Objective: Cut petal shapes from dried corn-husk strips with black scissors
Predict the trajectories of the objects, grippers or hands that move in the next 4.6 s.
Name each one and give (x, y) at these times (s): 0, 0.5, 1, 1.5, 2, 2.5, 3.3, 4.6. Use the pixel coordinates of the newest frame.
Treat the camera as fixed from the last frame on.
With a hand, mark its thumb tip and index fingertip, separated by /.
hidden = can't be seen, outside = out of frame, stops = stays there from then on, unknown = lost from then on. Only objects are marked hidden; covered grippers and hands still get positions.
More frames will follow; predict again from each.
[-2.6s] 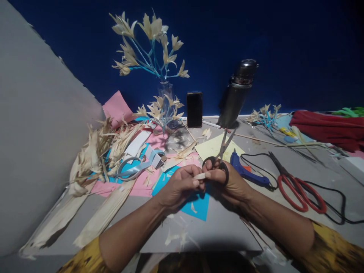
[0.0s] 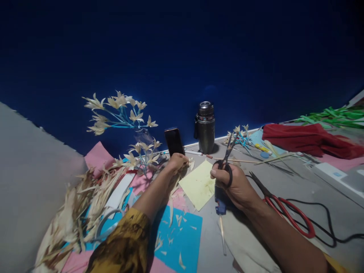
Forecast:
black-handled scissors: (225, 161) (226, 164) (213, 174) (197, 192) (198, 195) (196, 201) (196, 204) (195, 204)
small corn-husk petal: hidden hidden hidden (175, 229) (185, 228) (185, 234) (186, 242) (180, 239)
left hand: (191, 157)/(190, 158) (187, 173)/(186, 176) (175, 226)/(168, 232) (175, 228)/(171, 240) (188, 233)/(186, 230) (186, 243)/(183, 234) (181, 249)/(180, 246) (179, 252)/(183, 236)
right hand: (211, 172)/(214, 175) (212, 175)/(214, 176) (200, 189)/(204, 187) (188, 214)/(188, 203) (187, 219)/(189, 208) (186, 231)/(188, 220) (189, 239)/(190, 225) (184, 238)/(188, 223)

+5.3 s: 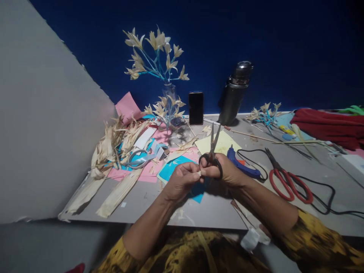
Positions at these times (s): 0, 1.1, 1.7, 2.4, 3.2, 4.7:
black-handled scissors: (212, 153) (214, 150) (198, 164) (196, 175) (200, 167) (214, 151)
small corn-husk petal: (199, 174) (196, 164) (183, 161) (178, 169) (182, 167) (197, 157)
left hand: (202, 176)/(196, 177) (192, 162)/(190, 166) (183, 164)/(180, 167) (179, 166)/(177, 172) (185, 168)/(181, 173) (196, 157)/(194, 160)
right hand: (200, 174)/(203, 168) (199, 165)/(203, 161) (197, 173)/(198, 181) (196, 190)/(209, 193) (194, 181)/(201, 181) (196, 163)/(202, 159)

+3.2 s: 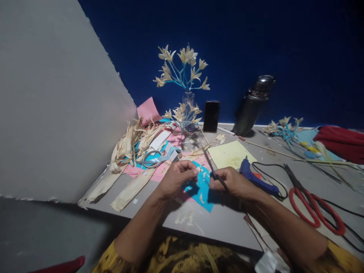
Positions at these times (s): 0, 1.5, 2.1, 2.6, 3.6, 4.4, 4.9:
black-handled scissors: (214, 173) (230, 158) (211, 167) (210, 169) (210, 169) (229, 154) (230, 157)
small corn-husk petal: (198, 170) (211, 162) (202, 153) (203, 154) (201, 153) (211, 166) (211, 164)
left hand: (200, 171)/(196, 175) (211, 162)/(208, 165) (203, 156)/(200, 157) (204, 157)/(201, 157) (203, 157)/(200, 156) (211, 167)/(208, 165) (208, 163)/(204, 163)
right hand: (208, 186)/(215, 188) (211, 168)/(216, 165) (205, 175)/(212, 183) (203, 178)/(212, 184) (206, 181)/(216, 189) (213, 167)/(214, 165) (213, 167)/(218, 164)

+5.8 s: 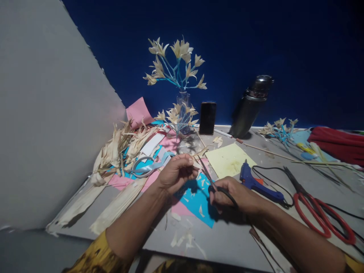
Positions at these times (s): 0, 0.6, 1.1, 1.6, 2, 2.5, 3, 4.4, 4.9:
black-handled scissors: (212, 182) (211, 183) (211, 184) (211, 184) (232, 161) (238, 161) (223, 168) (210, 183) (219, 169)
small corn-husk petal: (197, 165) (196, 165) (195, 164) (194, 165) (210, 170) (214, 173) (204, 168) (199, 169) (199, 172)
left hand: (196, 164)/(190, 164) (195, 163)/(190, 163) (194, 163)/(189, 163) (194, 163)/(188, 164) (205, 170)/(200, 170) (213, 178)/(209, 177) (205, 171)/(199, 172) (199, 173)/(196, 174) (198, 177)/(197, 175)
right hand: (209, 198)/(216, 209) (209, 200)/(221, 211) (209, 201)/(224, 211) (209, 201)/(224, 209) (214, 177)/(216, 169) (219, 173)/(223, 170) (210, 179)/(213, 181) (206, 196)/(218, 213) (209, 184)/(213, 187)

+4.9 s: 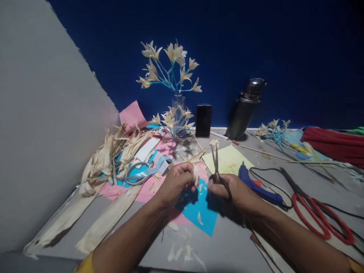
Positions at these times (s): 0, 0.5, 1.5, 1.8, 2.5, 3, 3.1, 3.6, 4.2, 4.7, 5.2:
black-handled scissors: (217, 173) (232, 165) (207, 188) (207, 188) (215, 177) (236, 168) (239, 168) (239, 163) (235, 166) (230, 167) (233, 171)
small corn-husk petal: (196, 177) (209, 178) (192, 169) (192, 169) (194, 172) (211, 178) (212, 176) (216, 173) (210, 176) (208, 181) (212, 194)
left hand: (195, 182)/(194, 181) (207, 179)/(203, 181) (193, 170)/(187, 172) (194, 170)/(188, 172) (198, 174)/(193, 175) (194, 174)/(193, 176) (196, 177)/(194, 180) (204, 174)/(203, 179) (210, 180)/(207, 180) (214, 186)/(207, 185) (215, 201)/(211, 197)
right hand: (207, 190)/(212, 192) (213, 181)/(217, 177) (202, 205)/(214, 217) (204, 205)/(216, 217) (205, 194)/(210, 193) (214, 183)/(218, 178) (216, 181)/(221, 178) (218, 176)/(223, 172) (214, 183)/(219, 178) (211, 188)/(216, 181) (217, 198)/(220, 190)

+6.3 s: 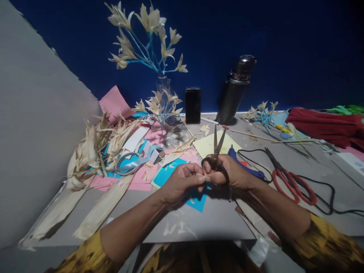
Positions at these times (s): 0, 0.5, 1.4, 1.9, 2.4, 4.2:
black-handled scissors: (216, 156) (225, 152) (223, 149) (246, 126) (258, 120) (235, 134)
small corn-husk petal: (204, 177) (201, 169) (202, 167) (196, 152) (207, 128) hidden
left hand: (206, 181)/(200, 180) (195, 164)/(198, 168) (197, 166)/(195, 169) (196, 150)/(191, 154) (211, 124)/(208, 126) (164, 158)/(167, 160)
right hand: (204, 184)/(209, 174) (206, 173)/(210, 167) (209, 170)/(212, 162) (227, 137)/(229, 140) (240, 129)/(240, 132) (221, 145)/(224, 146)

